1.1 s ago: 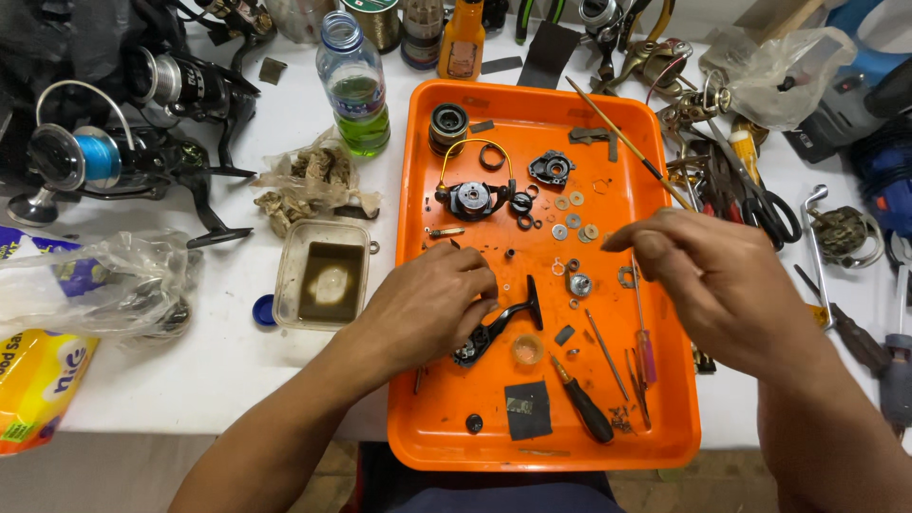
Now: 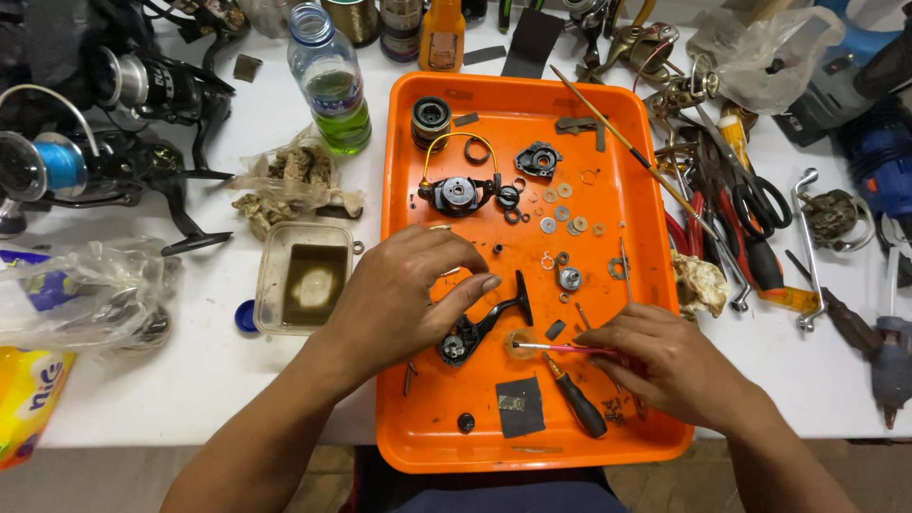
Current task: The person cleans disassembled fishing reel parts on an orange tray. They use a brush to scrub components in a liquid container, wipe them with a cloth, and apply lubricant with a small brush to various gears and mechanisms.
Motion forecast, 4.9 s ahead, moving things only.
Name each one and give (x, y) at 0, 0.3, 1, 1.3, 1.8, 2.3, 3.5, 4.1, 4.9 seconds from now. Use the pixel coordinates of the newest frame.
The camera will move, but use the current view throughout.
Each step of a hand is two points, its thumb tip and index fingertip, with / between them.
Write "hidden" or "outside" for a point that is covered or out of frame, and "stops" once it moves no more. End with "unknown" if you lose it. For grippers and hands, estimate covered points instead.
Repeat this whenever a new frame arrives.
crumpled stained white cloth: (698, 284) (698, 284) (698, 284) (698, 284) (698, 284) (756, 272) (492, 222) (444, 206) (496, 242)
left hand: (496, 284)/(479, 278) (498, 289)/(481, 282) (495, 286)/(479, 284) (493, 283)/(482, 278) (508, 293)/(507, 274) (530, 315)/(536, 278) (502, 235)/(485, 250) (468, 209)/(445, 238) (487, 244)/(482, 261)
right hand: (591, 364)/(579, 341) (581, 362)/(580, 345) (577, 358)/(580, 345) (597, 358)/(599, 334) (747, 287)/(741, 276) (749, 287)/(756, 268) (659, 213)/(661, 172) (679, 179)/(683, 156) (593, 246)/(592, 210)

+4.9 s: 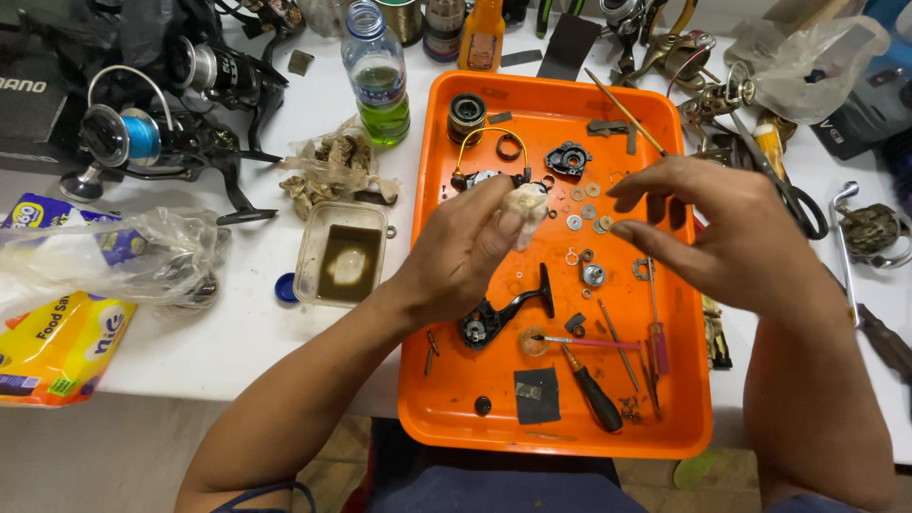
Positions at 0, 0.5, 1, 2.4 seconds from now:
crumpled stained white cloth: (524, 211) (531, 231) (558, 228) (750, 245)
left hand: (515, 216)/(508, 239) (501, 218)/(546, 209) (542, 256)/(548, 206) (470, 191)/(475, 178)
right hand: (616, 233)/(617, 199) (586, 244)/(588, 217) (583, 226)/(579, 219) (758, 269)/(797, 280)

